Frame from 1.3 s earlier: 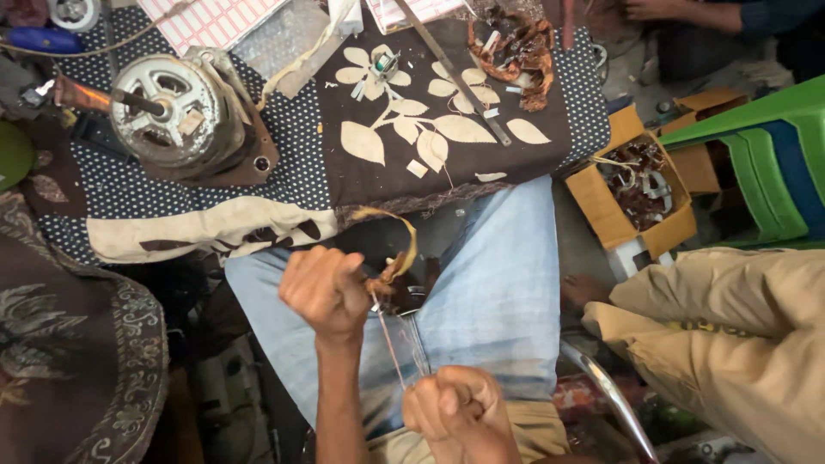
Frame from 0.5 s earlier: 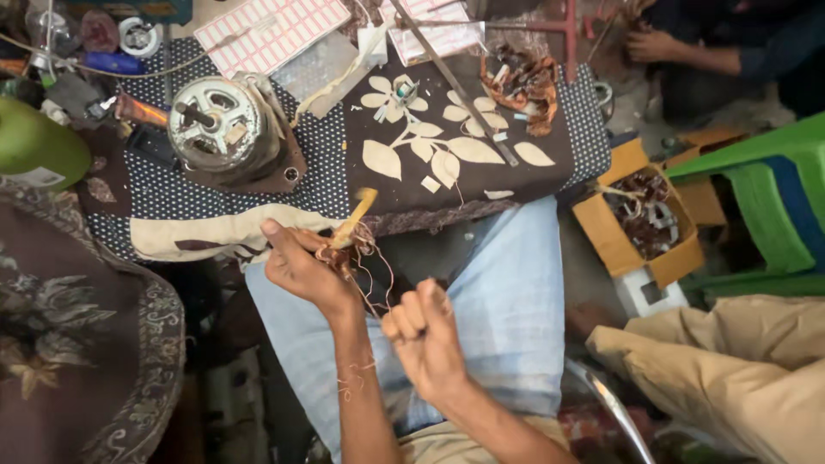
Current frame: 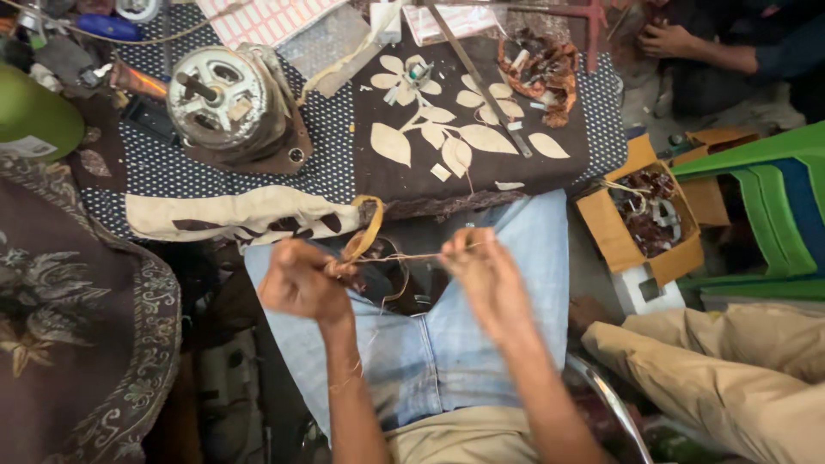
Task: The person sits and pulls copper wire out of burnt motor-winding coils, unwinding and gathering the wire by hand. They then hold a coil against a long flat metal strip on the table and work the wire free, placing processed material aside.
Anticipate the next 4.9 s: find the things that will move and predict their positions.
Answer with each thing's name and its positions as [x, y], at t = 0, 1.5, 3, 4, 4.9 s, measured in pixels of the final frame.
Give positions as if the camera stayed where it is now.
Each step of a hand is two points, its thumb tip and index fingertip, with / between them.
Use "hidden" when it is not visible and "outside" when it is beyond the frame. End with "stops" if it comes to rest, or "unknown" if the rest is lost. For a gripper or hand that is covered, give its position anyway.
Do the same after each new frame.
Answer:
burnt copper coil bundle with yellow strip: [346, 266] [264, 281] [422, 356] [456, 388] [381, 299]
left hand: [270, 250]/[318, 265] [175, 284]/[249, 299] [340, 403]/[403, 341] [465, 443]/[429, 384] [355, 272]/[353, 301]
right hand: [494, 237]/[478, 254] [644, 218]/[639, 214] [453, 306]/[447, 349] [464, 393]/[474, 375] outside/[567, 460]

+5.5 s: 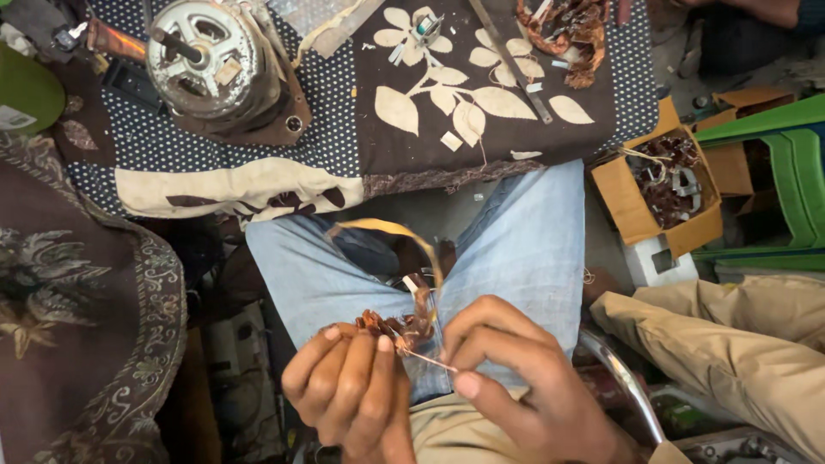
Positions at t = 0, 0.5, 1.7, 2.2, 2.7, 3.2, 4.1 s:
burnt copper coil bundle with yellow strip: [391, 330] [389, 331] [465, 316] [453, 301] [435, 274] [419, 320] [416, 320]
left hand: [396, 349]/[387, 337] [383, 408]/[374, 335] [447, 349]/[431, 315] [433, 274]/[419, 293] [384, 258]/[404, 275] [403, 315]/[402, 318] [387, 399]/[392, 313]
right hand: [459, 383]/[467, 379] [461, 398]/[457, 413] [416, 187]/[454, 219] [437, 200]/[464, 236] [510, 278]/[499, 328] [580, 346]/[547, 367] [532, 343]/[529, 352]

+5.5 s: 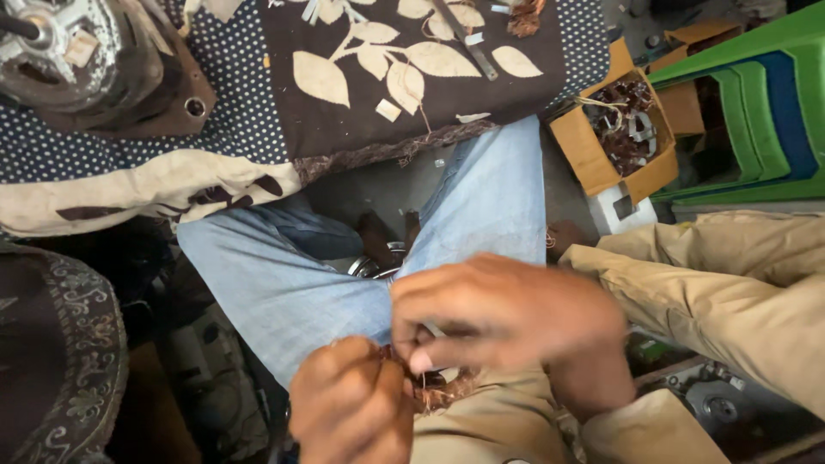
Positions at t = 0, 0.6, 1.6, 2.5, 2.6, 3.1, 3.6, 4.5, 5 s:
burnt copper coil bundle with yellow strip: [429, 387] [354, 259] [358, 257] [362, 252] [358, 248] [355, 254] [357, 252] [370, 250] [366, 244]
left hand: [434, 382]/[405, 390] [260, 214]/[307, 244] [273, 216]/[341, 238] [343, 207]/[346, 229] [331, 206]/[349, 227] [325, 223]/[345, 234] [326, 220]/[348, 231] [355, 217]/[351, 236] [374, 215]/[353, 245]
right hand: [420, 368]/[422, 346] [364, 256]/[358, 235] [368, 253]/[363, 238] [381, 244]/[374, 244] [375, 248]/[372, 250] [369, 272]/[367, 260] [379, 262]/[379, 253] [388, 261]/[384, 254] [397, 274]/[389, 253]

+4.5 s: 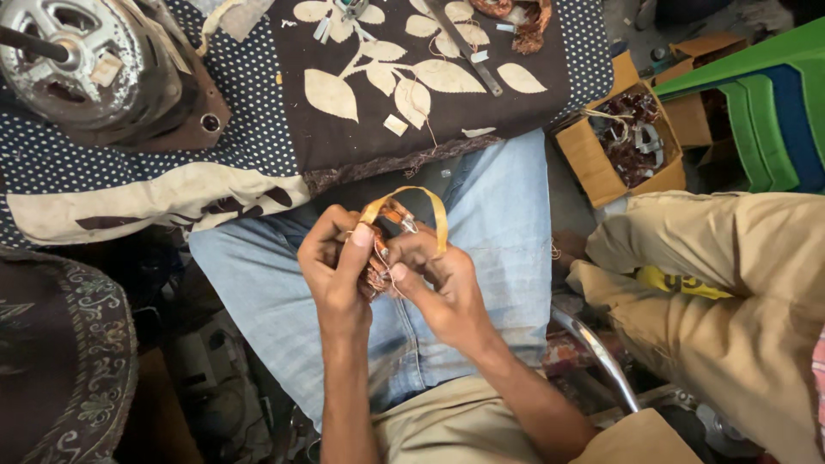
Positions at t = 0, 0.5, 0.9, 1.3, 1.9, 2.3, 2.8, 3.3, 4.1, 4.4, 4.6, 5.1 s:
burnt copper coil bundle with yellow strip: [378, 260] [374, 254] [378, 259] [385, 257] [383, 262] [387, 261] [390, 267] [390, 254] [407, 260] [404, 246] [407, 248] [409, 254]
left hand: [364, 227]/[360, 246] [383, 226]/[361, 254] [304, 256]/[370, 257] [343, 225]/[368, 251] [346, 224]/[368, 243] [354, 226]/[372, 236] [361, 239]/[367, 256] [352, 228]/[367, 256] [397, 227]/[385, 249] [383, 206]/[378, 237] [381, 215]/[380, 239] [375, 220]/[390, 241]
right hand: [396, 271]/[392, 264] [404, 283]/[397, 263] [398, 272]/[399, 255] [400, 270]/[405, 257] [403, 267]/[400, 260] [408, 260]/[407, 260] [415, 289]/[402, 269] [393, 289]/[389, 267] [401, 293]/[389, 279] [414, 278]/[396, 250] [412, 279]/[398, 261] [428, 279]/[411, 273]

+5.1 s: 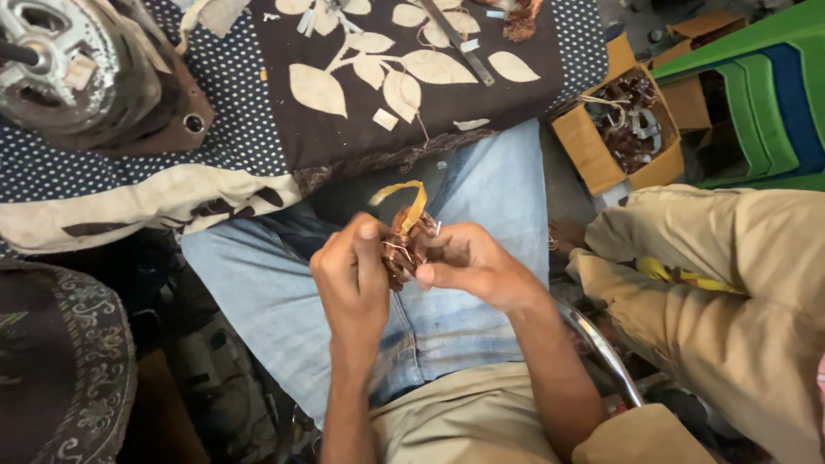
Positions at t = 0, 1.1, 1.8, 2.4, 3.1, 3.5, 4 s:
burnt copper coil bundle with yellow strip: [404, 249] [375, 255] [368, 256] [358, 244] [375, 236] [350, 244] [378, 261]
left hand: [367, 216]/[384, 237] [327, 239]/[347, 250] [363, 253]/[351, 237] [356, 246]/[335, 237] [373, 245]/[364, 224] [357, 252]/[332, 234] [383, 280]/[364, 256]
right hand: [424, 273]/[407, 268] [386, 285]/[369, 259] [392, 274]/[377, 257] [384, 259]/[382, 252] [395, 253]/[394, 249] [444, 267]/[450, 222] [403, 282]/[399, 279]

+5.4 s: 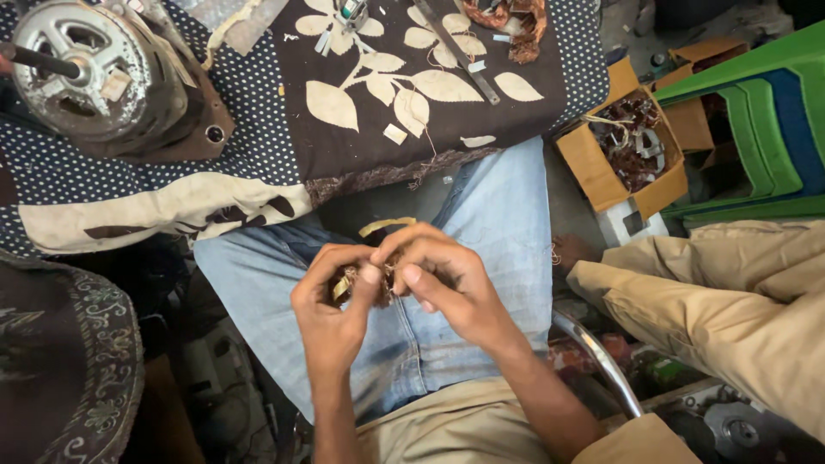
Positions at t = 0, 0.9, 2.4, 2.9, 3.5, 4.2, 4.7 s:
burnt copper coil bundle with yellow strip: [367, 281] [363, 307] [318, 298] [396, 343] [324, 313] [393, 125] [356, 47]
left hand: [374, 266]/[373, 259] [296, 284]/[320, 304] [237, 269]/[276, 306] [381, 362]/[371, 331] [173, 322]/[261, 332] [407, 143]/[359, 138] [375, 84]/[347, 21]
right hand: [407, 269]/[401, 288] [401, 309]/[402, 298] [413, 380]/[422, 383] [405, 265]/[447, 294] [352, 265]/[359, 288] outside/[406, 31] outside

